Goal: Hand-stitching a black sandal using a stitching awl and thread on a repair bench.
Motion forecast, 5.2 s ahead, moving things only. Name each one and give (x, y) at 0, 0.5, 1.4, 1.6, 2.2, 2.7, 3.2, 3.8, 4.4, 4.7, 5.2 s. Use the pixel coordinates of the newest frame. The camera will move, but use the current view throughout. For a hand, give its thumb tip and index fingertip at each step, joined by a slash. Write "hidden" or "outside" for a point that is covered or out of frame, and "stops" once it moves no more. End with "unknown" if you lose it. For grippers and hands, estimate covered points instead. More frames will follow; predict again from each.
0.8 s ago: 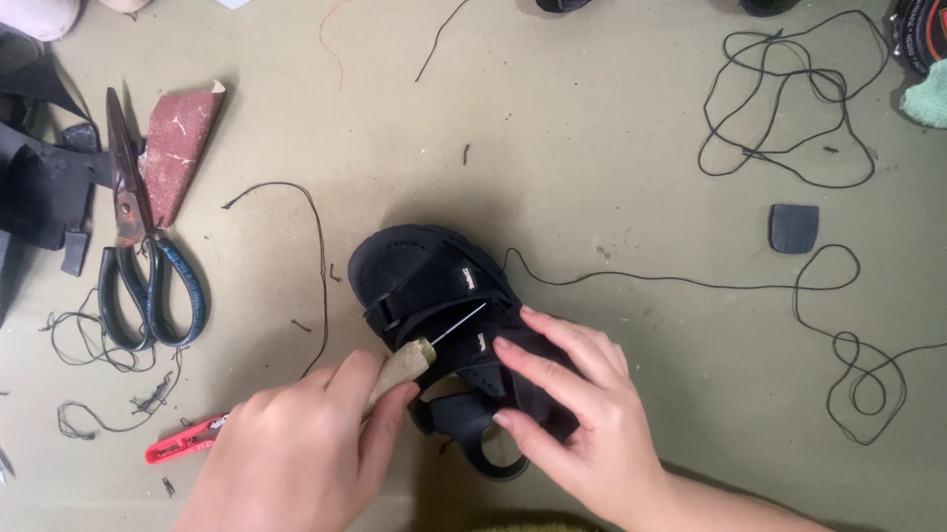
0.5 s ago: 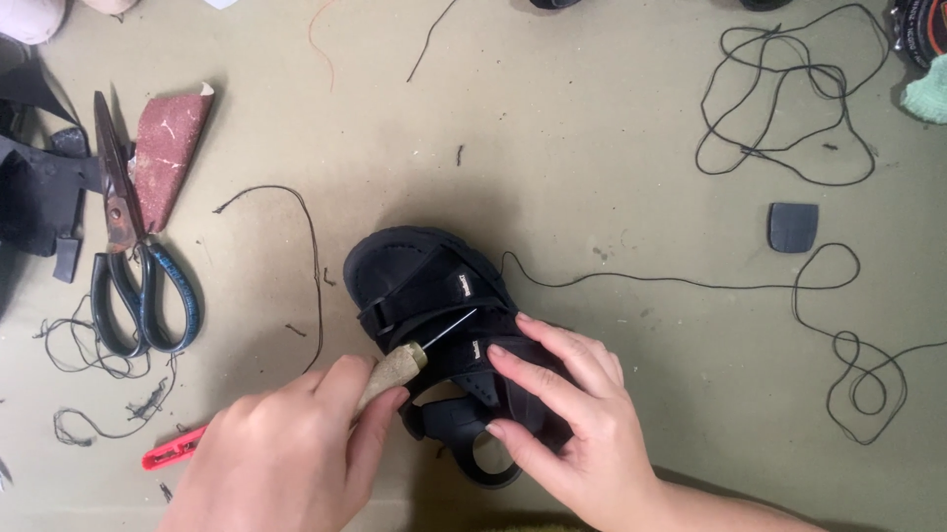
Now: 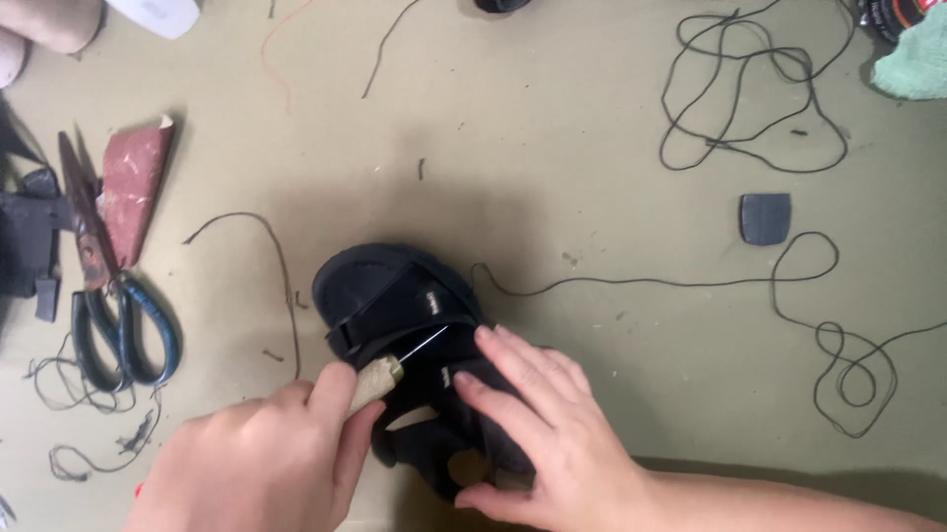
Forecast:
black sandal: (422, 369) (429, 344) (429, 331) (430, 332) (433, 331) (435, 335) (436, 333) (444, 396) (340, 445) (370, 412) (425, 340)
stitching awl with pale handle: (379, 377) (389, 384) (406, 379) (403, 383) (406, 380) (412, 368) (428, 358) (360, 429) (344, 464) (370, 412) (418, 330)
left hand: (362, 402)/(314, 415) (391, 396)/(334, 415) (411, 393)/(354, 413) (403, 402)/(351, 415) (409, 412)/(355, 411) (420, 390)/(367, 397) (427, 379)/(375, 396) (370, 451)/(349, 429) (343, 496)/(325, 465) (368, 445)/(320, 476) (409, 370)/(369, 383)
right hand: (455, 498)/(462, 380) (475, 406)/(466, 373) (476, 398)/(464, 358) (479, 396)/(468, 358) (492, 390)/(473, 358) (497, 403)/(477, 363) (501, 400)/(479, 359) (507, 418)/(495, 324) (392, 526)/(426, 392) (403, 463)/(433, 351) (449, 398)/(472, 290)

